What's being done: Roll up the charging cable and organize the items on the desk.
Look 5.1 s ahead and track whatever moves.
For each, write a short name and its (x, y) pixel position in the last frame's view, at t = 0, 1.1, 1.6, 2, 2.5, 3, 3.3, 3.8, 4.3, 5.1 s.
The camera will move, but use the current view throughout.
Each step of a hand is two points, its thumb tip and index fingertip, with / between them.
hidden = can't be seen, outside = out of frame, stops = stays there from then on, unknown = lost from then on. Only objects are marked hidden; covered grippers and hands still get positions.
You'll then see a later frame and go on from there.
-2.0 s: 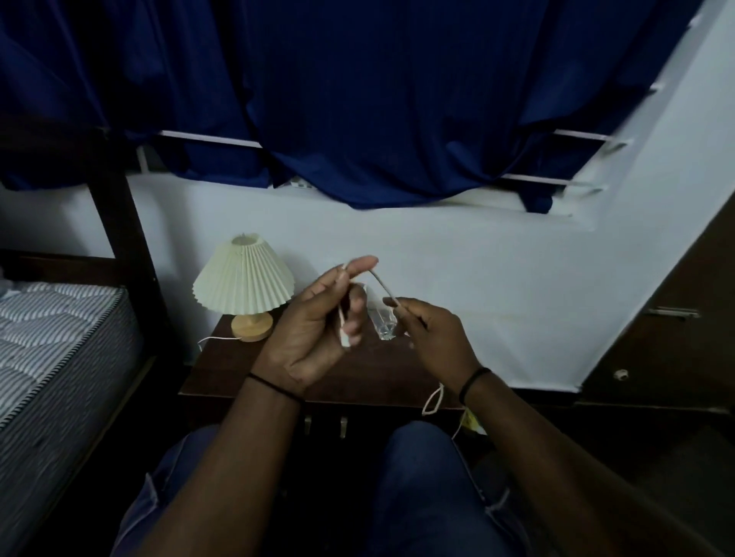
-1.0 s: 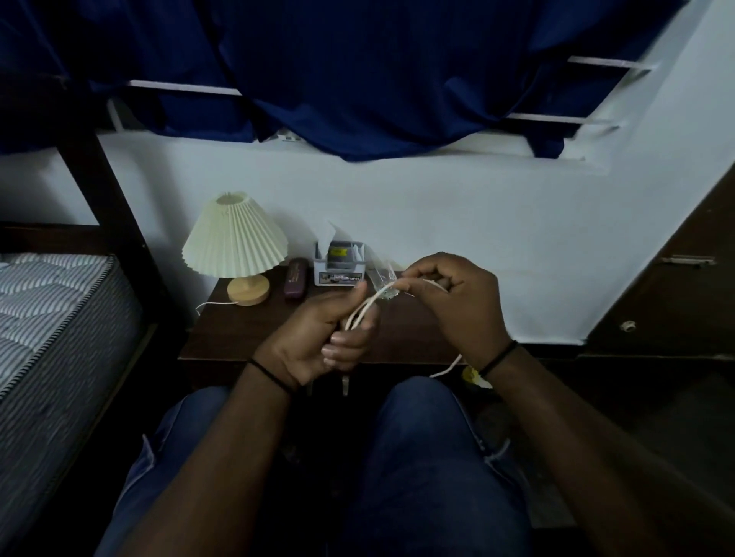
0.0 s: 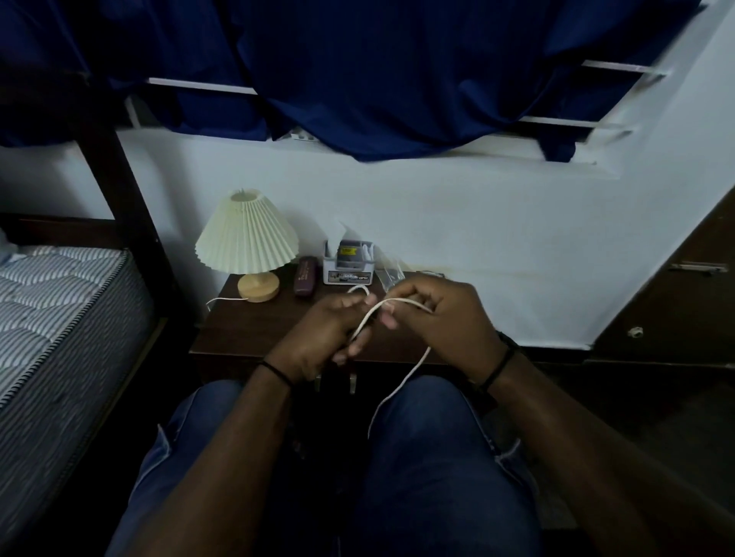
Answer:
white charging cable: (373, 309) (369, 309) (322, 285) (356, 307) (356, 342) (384, 316) (382, 318) (376, 327) (379, 324) (344, 322)
left hand: (374, 293)/(389, 328) (368, 286)/(368, 331) (296, 241)/(332, 242) (361, 275)/(374, 316) (384, 289)/(376, 345) (373, 298)/(372, 296) (372, 300)/(373, 287) (362, 299)/(369, 308) (374, 305)/(372, 297) (331, 305)/(333, 316)
right hand: (386, 302)/(387, 300) (382, 298)/(386, 297) (386, 329)/(367, 317) (367, 334)/(364, 320) (375, 310)/(375, 312) (395, 290)/(391, 291) (398, 282)/(380, 307) (383, 313)/(369, 311) (388, 298)/(380, 304) (394, 271)/(403, 272)

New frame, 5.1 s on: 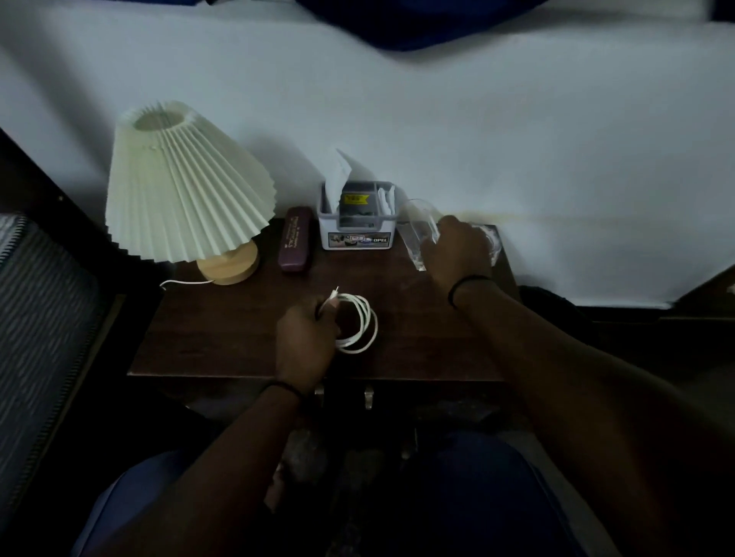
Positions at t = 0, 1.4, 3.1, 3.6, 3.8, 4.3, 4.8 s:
white charging cable: (351, 323) (348, 309) (412, 239) (411, 237) (411, 235) stops
tall clear drinking glass: (418, 233) (478, 284) stops
right hand: (428, 236)/(442, 236) (452, 326)/(471, 347) (416, 242)/(409, 254) (411, 244)/(424, 250) unknown

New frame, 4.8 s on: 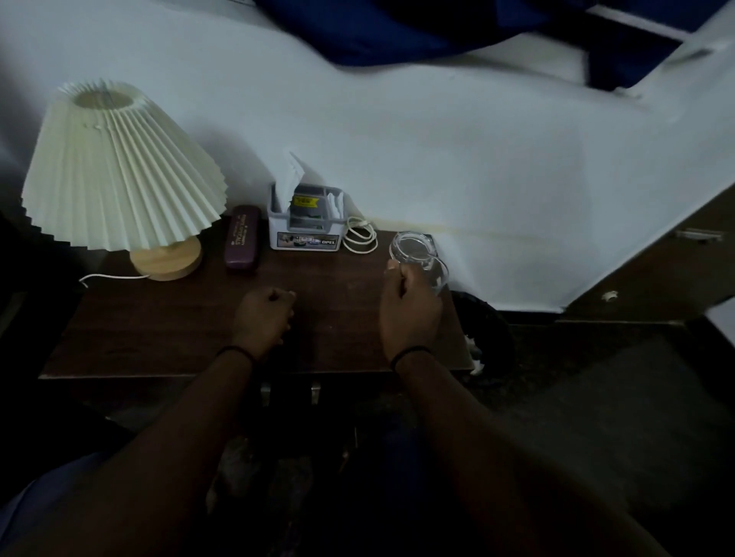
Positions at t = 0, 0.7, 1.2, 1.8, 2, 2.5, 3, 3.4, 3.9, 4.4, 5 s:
tall clear drinking glass: (420, 283) (399, 277) (303, 284) (302, 273) (301, 276) (279, 275) (291, 267) (314, 274) (344, 282) (398, 279) (390, 283)
round glass ashtray: (412, 249) (412, 249) (412, 249) (403, 254) (388, 273) (372, 308) stops
left hand: (292, 292)/(294, 306) (324, 303)/(309, 288) (331, 307)/(300, 265) (331, 290)/(298, 253) (329, 294)/(294, 259) (306, 296)/(273, 259) (318, 284)/(285, 250) (341, 291)/(313, 249) (343, 272)/(336, 244) (331, 298)/(332, 286) (341, 319)/(355, 295)
right hand: (396, 261)/(393, 285) (371, 279)/(417, 260) (396, 271)/(404, 267) (382, 259)/(414, 242) (368, 272)/(394, 263) (400, 291)/(381, 307) (407, 286)/(404, 299) (388, 287)/(388, 272) (325, 304)/(354, 258) (372, 295)/(411, 270) (365, 299)/(405, 278)

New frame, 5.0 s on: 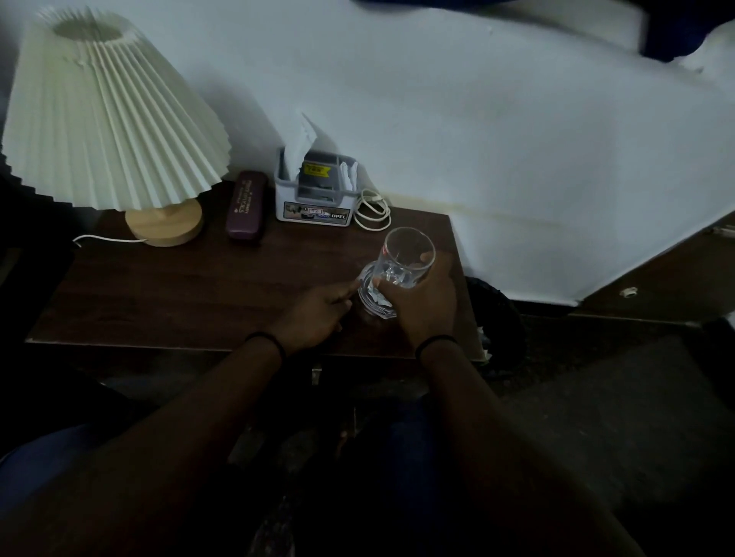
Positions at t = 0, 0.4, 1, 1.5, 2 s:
tall clear drinking glass: (402, 264) (401, 265) (427, 238) (431, 200) (432, 199)
round glass ashtray: (382, 289) (383, 288) (410, 257) (419, 220) (421, 220)
left hand: (347, 300)/(364, 275) (336, 282)/(341, 274) (313, 262)/(321, 270) (309, 266)/(318, 273) (311, 271)/(319, 276)
right hand: (374, 280)/(419, 260) (362, 305)/(415, 265) (387, 264)/(445, 241) (399, 221)/(454, 207) (400, 222)/(455, 209)

